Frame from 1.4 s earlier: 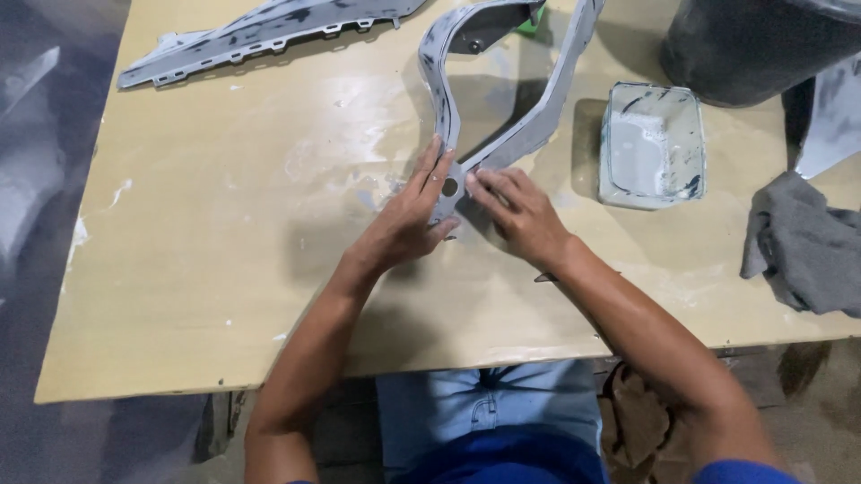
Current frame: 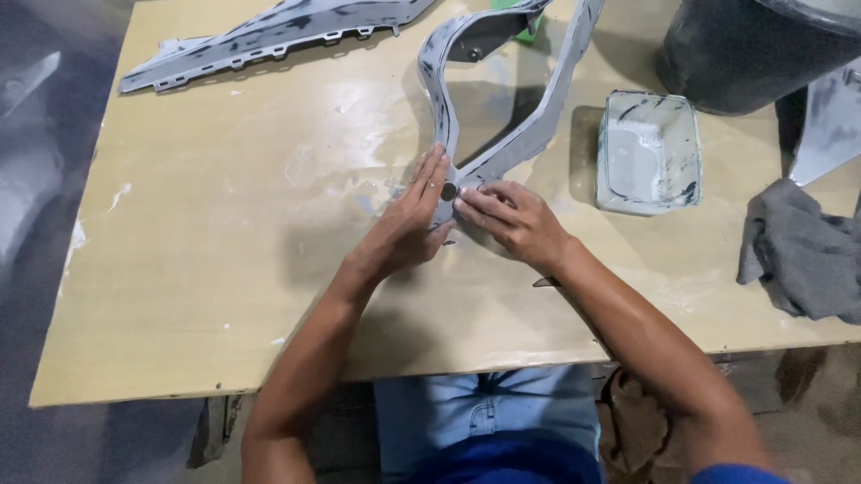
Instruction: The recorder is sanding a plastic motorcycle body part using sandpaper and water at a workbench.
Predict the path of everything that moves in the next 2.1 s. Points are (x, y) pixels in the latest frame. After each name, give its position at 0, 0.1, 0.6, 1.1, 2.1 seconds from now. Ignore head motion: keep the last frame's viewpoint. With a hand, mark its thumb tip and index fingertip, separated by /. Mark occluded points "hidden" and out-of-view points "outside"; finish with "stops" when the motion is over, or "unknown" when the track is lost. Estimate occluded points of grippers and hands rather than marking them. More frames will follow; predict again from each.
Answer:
small piece of sandpaper: (460, 199) (463, 180) (460, 194) (464, 184) (457, 200)
right hand: (478, 212)/(458, 203) (478, 198)/(456, 182) (477, 212)/(456, 198) (476, 204)/(457, 187) (473, 217)/(450, 205)

